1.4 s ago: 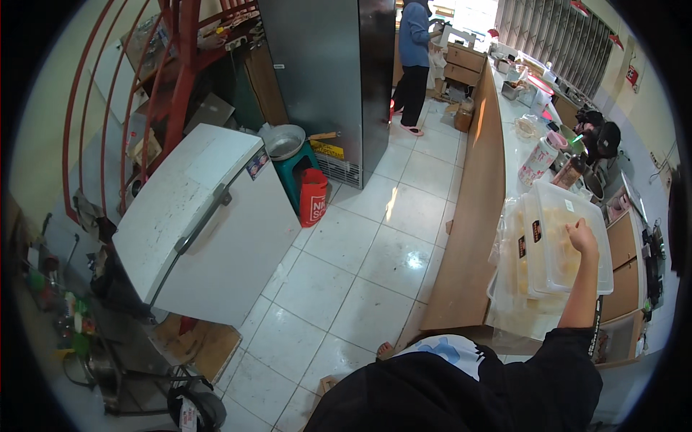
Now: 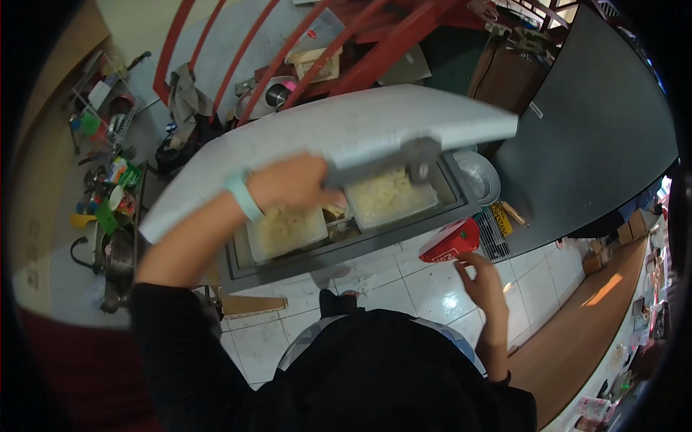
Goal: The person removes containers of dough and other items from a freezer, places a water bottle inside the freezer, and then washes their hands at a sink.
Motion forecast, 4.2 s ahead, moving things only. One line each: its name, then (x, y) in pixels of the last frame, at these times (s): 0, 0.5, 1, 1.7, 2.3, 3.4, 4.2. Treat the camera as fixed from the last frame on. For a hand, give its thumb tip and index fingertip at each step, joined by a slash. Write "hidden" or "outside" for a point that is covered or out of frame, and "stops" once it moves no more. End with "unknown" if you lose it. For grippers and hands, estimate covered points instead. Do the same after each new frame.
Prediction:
white chest freezer lid: (324, 135) (297, 98) (277, 74) (303, 79) stops
clear lidded container of dough rings: (287, 230) (287, 230) (287, 230) (287, 230) (287, 230) (348, 191) (396, 178)
right hand: (462, 265)/(464, 259) (367, 252)/(370, 241) (379, 240)/(385, 236) (383, 230)/(387, 233) (351, 229)/(361, 230) (402, 199)/(396, 206) (441, 193)/(447, 192)

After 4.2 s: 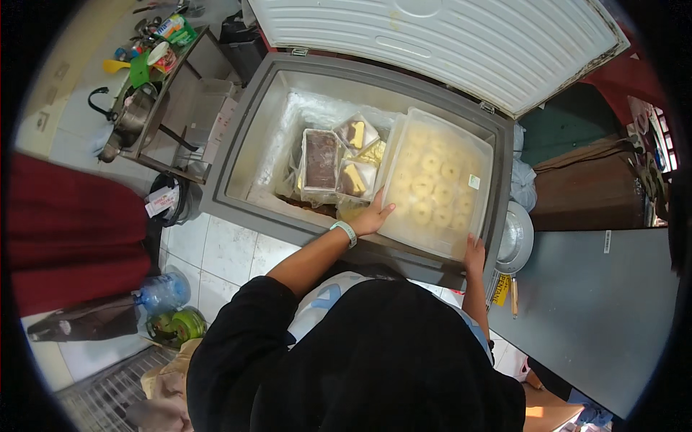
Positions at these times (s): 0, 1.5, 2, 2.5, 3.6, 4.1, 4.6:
clear lidded container of dough rings: (437, 186) (430, 177) (428, 176) (414, 170) stops
small clear box with cake slice: (356, 178) (356, 178) (351, 180) (357, 181) (352, 180) (265, 164) (217, 201)
left hand: (395, 205)/(385, 186) (392, 197)/(384, 204) (347, 182)/(339, 182) (353, 179)/(346, 185) (340, 184)/(337, 185) (250, 187)/(256, 183) (205, 227)/(214, 218)
right hand: (467, 235)/(473, 236) (473, 212)/(458, 218) (459, 236)/(472, 240) (449, 254)/(462, 252) (452, 252)/(463, 250) (378, 143)/(374, 146) (368, 141)/(365, 152)

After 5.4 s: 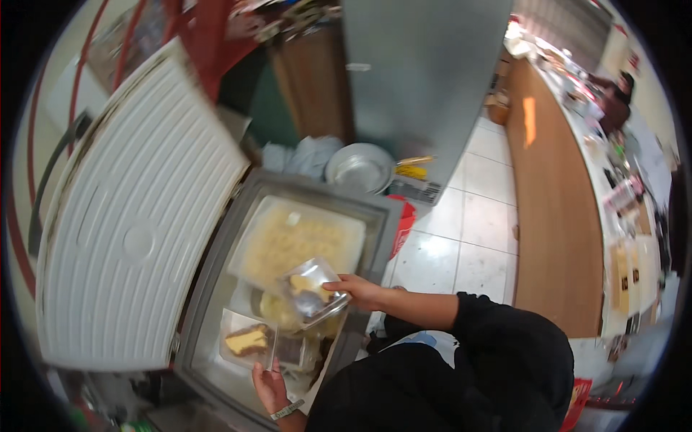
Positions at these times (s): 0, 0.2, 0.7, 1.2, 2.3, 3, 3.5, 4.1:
small clear box with cake slice: (248, 340) (293, 289) (503, 215) (545, 186) (600, 173) (600, 173) hidden hidden
small clear box with cake slice: (314, 291) (412, 256) (546, 218) (587, 217) (609, 171) (612, 167) hidden hidden
left hand: (257, 364)/(259, 356) (292, 320)/(294, 311) (482, 228)/(482, 226) (532, 191)/(529, 195) (579, 163)/(575, 166) (420, 302)/(413, 308) (400, 277)/(398, 280) (326, 318)/(317, 323)
right hand: (327, 284)/(322, 284) (423, 259)/(409, 259) (543, 228)/(532, 230) (584, 230)/(577, 232) (608, 175)/(604, 195) (527, 195)/(522, 197) (472, 213)/(469, 214) (372, 222)/(372, 221)

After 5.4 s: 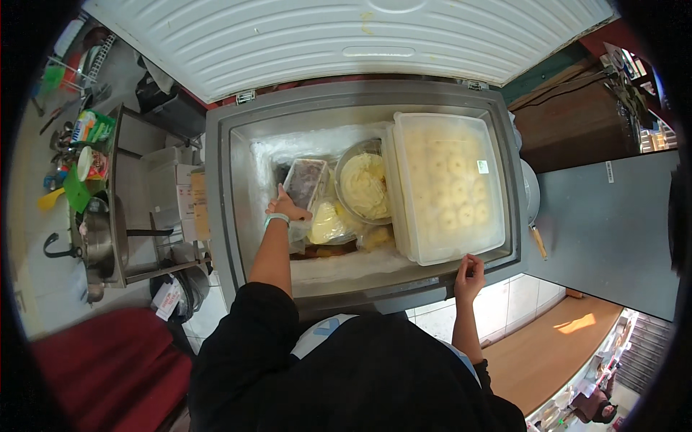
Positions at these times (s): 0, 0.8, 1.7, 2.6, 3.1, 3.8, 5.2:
clear lidded container of dough rings: (450, 187) (450, 187) (450, 187) (450, 187) (450, 187) (440, 184) (314, 196)
rectangular tub of chocolate cake: (303, 186) (304, 201) (217, 171) (202, 133) (202, 143) stops
left hand: (307, 216)/(276, 185) (307, 230)/(275, 212) (235, 214)/(196, 195) (227, 149)/(176, 158) (340, 191)/(328, 182) (376, 197)/(386, 209) (257, 219)/(273, 219)
right hand: (466, 257)/(468, 256) (466, 258)/(469, 257) (465, 253)/(467, 252) (465, 254)/(468, 252) (462, 254)/(465, 252) (492, 235)/(497, 230) (371, 187)/(356, 189)

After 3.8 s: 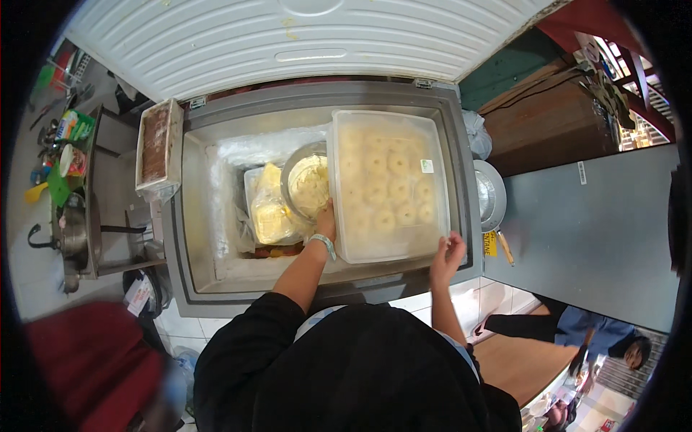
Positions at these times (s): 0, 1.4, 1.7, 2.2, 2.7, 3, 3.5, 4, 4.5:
clear lidded container of dough rings: (389, 186) (258, 194) (264, 199) (256, 202) (268, 199) (270, 199) (266, 194) (261, 194) (240, 192)
metal bowl of cream with orange spatula: (309, 184) (309, 184) (309, 184) (330, 188) (352, 191) (366, 193) (412, 196) (406, 207) (425, 233)
left hand: (327, 199)/(337, 210) (209, 215)/(224, 216) (219, 217)/(232, 220) (218, 224)/(231, 227) (222, 213)/(235, 217) (217, 219)/(230, 221) (230, 237)/(219, 225) (334, 245)/(327, 238) (308, 227)/(299, 230)
right hand: (441, 239)/(447, 234) (317, 188)/(303, 189) (318, 185)/(305, 194) (353, 210)/(351, 209) (379, 202)/(379, 195) (400, 210)/(402, 199) (443, 233)/(444, 225) (439, 250)/(440, 244) (449, 279)/(450, 270)

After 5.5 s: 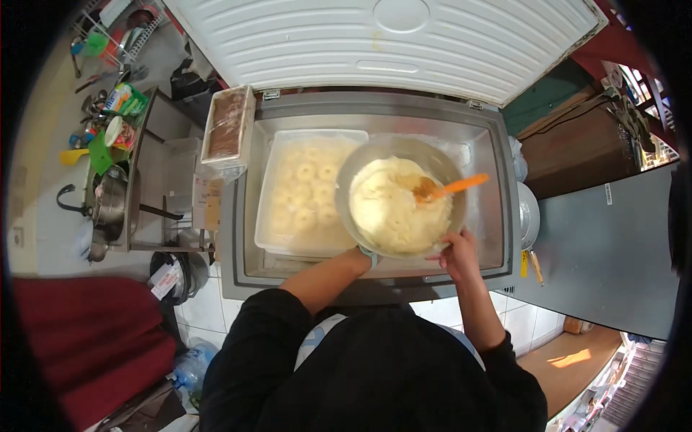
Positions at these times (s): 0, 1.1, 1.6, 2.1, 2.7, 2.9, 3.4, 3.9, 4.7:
metal bowl of cream with orange spatula: (400, 199) (325, 156) stops
plastic water bottle with blue label: hidden (442, 208) (459, 185) (466, 226) (491, 369) outside hidden hidden hidden
blue bottle cap: hidden hidden hidden (475, 204) (529, 408) outside outside outside outside
left hand: (414, 236)/(420, 226) (379, 250)/(381, 247) (377, 251)/(381, 245) (455, 254)/(434, 199) (444, 360)/(497, 322) (479, 404)/(528, 378) unknown
right hand: (446, 236)/(444, 227) (434, 238)/(444, 238) (456, 205)/(469, 200) (476, 206)/(499, 203) outside outside unknown

